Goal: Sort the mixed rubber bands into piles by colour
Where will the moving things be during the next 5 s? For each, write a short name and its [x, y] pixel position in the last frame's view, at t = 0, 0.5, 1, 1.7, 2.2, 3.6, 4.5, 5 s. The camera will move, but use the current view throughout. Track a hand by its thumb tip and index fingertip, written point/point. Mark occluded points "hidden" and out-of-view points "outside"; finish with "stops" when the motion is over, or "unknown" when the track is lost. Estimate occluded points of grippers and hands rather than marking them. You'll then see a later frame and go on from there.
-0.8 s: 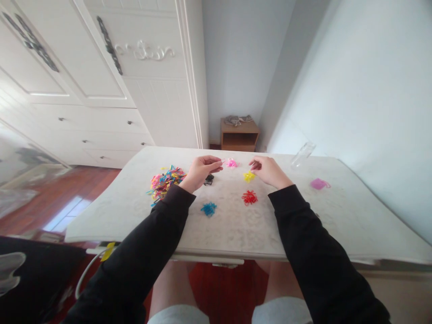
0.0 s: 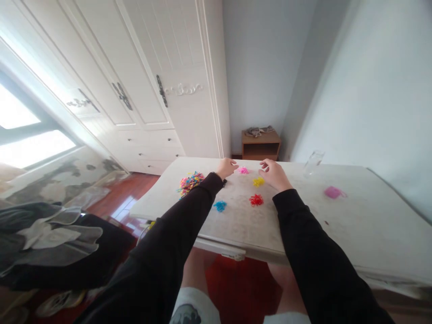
small bunch of mixed rubber bands: hidden hidden [187, 175] [179, 175] [212, 173] [225, 180] stops
left hand: [236, 167]/[236, 167] [196, 185]/[195, 182] [190, 177]/[186, 176] [188, 171]/[184, 169] [214, 165]/[219, 166] [235, 175]/[238, 179] [236, 177]/[240, 181] [237, 178]/[236, 186]
right hand: [261, 171]/[259, 167] [257, 171]/[256, 170] [256, 173]/[255, 173] [255, 174]/[254, 175] [244, 173]/[242, 175] [262, 176]/[260, 178] [258, 176]/[257, 178] [236, 176]/[240, 180]

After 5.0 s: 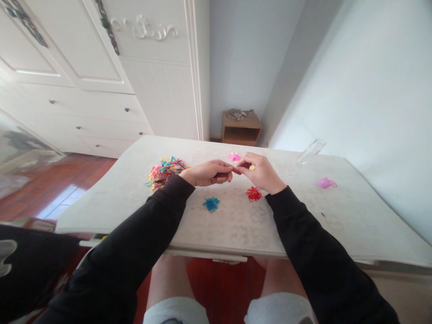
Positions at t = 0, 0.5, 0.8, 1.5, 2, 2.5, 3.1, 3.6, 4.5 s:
small bunch of mixed rubber bands: [221, 175] [220, 175] [222, 177] [221, 176] [220, 172] [219, 171] [205, 157] [207, 162] [205, 158]
left hand: [237, 169]/[234, 179] [229, 158]/[239, 173] [236, 158]/[241, 180] [234, 171]/[238, 175] [230, 168]/[238, 170] [231, 167]/[230, 169] [212, 152]/[214, 147] [217, 148]/[220, 157] [203, 144]/[214, 142]
right hand: [235, 166]/[239, 171] [242, 172]/[243, 174] [231, 176]/[237, 183] [235, 167]/[234, 169] [241, 156]/[240, 157] [225, 169]/[226, 170] [218, 169]/[217, 170] [215, 160]/[217, 161] [212, 159]/[213, 162]

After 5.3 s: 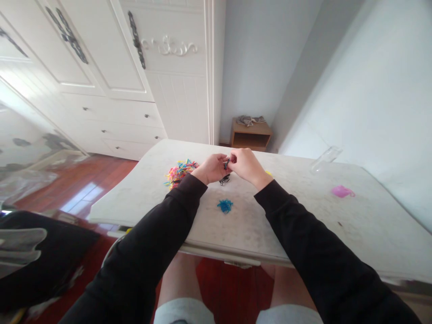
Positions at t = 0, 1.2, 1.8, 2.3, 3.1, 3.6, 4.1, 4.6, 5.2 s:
small bunch of mixed rubber bands: [225, 165] [219, 163] hidden hidden hidden hidden [226, 174] [230, 177] [234, 177]
left hand: [229, 159]/[229, 157] [223, 161]/[230, 159] [232, 163]/[235, 164] [237, 167]/[231, 172] [236, 204]/[221, 202] [241, 165]/[221, 180] [241, 159]/[236, 173] [233, 174]/[245, 169] [238, 185]/[251, 170]
right hand: [233, 164]/[232, 166] [239, 170]/[235, 170] [233, 165]/[232, 168] [235, 162]/[237, 163] [241, 161]/[241, 167] [236, 175]/[233, 172] [248, 180]/[249, 180] [256, 175]/[255, 174] [238, 176]/[237, 180]

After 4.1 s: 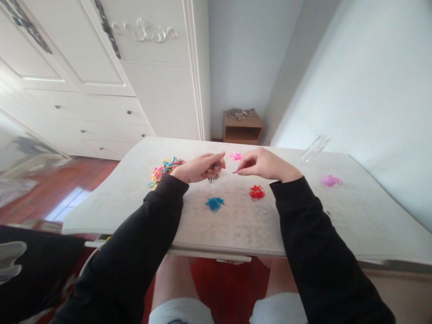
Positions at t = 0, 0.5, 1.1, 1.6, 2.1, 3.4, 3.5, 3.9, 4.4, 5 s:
small bunch of mixed rubber bands: [212, 171] [217, 173] [221, 173] [219, 165] [216, 161] hidden hidden hidden hidden hidden
left hand: [227, 154]/[223, 169] [220, 170]/[233, 164] [225, 181]/[239, 165] [224, 168]/[229, 156] [221, 164]/[225, 151] [224, 161]/[223, 147] [226, 167]/[229, 148] [228, 168]/[230, 152] [212, 155]/[216, 146] [186, 142]/[187, 138]
right hand: [236, 175]/[237, 175] [245, 169]/[243, 168] [226, 172]/[225, 176] [227, 188]/[225, 191] [226, 169]/[225, 174] [234, 159]/[232, 161] [231, 162]/[228, 160] [230, 161]/[228, 164] [248, 155]/[246, 154] [258, 153]/[256, 154]

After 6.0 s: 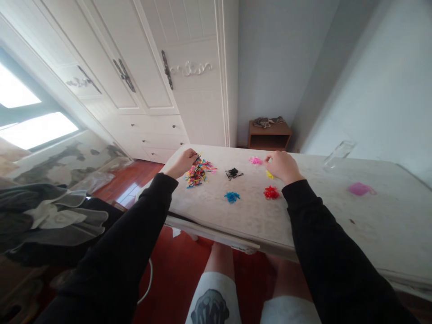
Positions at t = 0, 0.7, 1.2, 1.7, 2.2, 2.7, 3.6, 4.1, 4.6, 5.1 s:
small bunch of mixed rubber bands: [198, 159] [193, 164] [227, 154] [233, 159] [238, 163] [239, 165] [242, 169] [242, 167] [242, 163] [238, 162]
left hand: [199, 157]/[196, 156] [197, 158]/[195, 158] [233, 148]/[224, 155] [252, 155]/[242, 166] [246, 160]/[238, 162] [242, 158]/[247, 159] [249, 163]/[248, 166] [246, 161]/[246, 164] [247, 157]/[246, 162] [249, 161]/[244, 164]
right hand: [265, 161]/[266, 164] [262, 164]/[263, 166] [252, 160]/[252, 164] [242, 167]/[241, 170] [269, 158]/[269, 161] [267, 161]/[268, 165] [248, 165]/[247, 167] [247, 160]/[247, 163] [250, 157]/[251, 161] [248, 158]/[251, 161]

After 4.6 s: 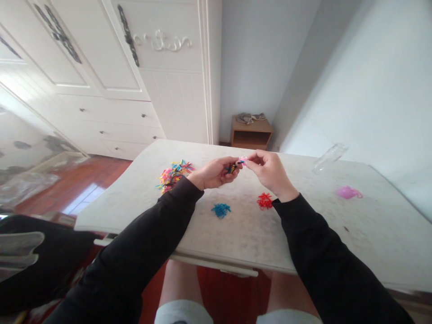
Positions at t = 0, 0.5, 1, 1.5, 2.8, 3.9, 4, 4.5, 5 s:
small bunch of mixed rubber bands: [233, 167] [228, 167] [224, 166] [219, 165] [224, 171] hidden hidden hidden hidden
blue rubber band: [240, 163] [241, 163] [232, 172] [221, 205] hidden hidden hidden hidden hidden
black rubber band: hidden hidden hidden hidden [235, 165] [230, 171] [228, 178] [210, 214] [210, 214]
left hand: [239, 160]/[239, 167] [242, 166]/[236, 169] [223, 174]/[221, 174] [228, 146]/[234, 166] [236, 163]/[227, 171] [226, 163]/[223, 171] [228, 159]/[226, 169] [228, 151]/[229, 166] [224, 152]/[225, 161]
right hand: [244, 161]/[245, 165] [241, 162]/[245, 165] [233, 173]/[240, 175] [223, 205]/[224, 206] [239, 165]/[237, 169] [234, 171]/[232, 175] [230, 179]/[228, 182] [228, 188]/[228, 188] [236, 197]/[231, 201]

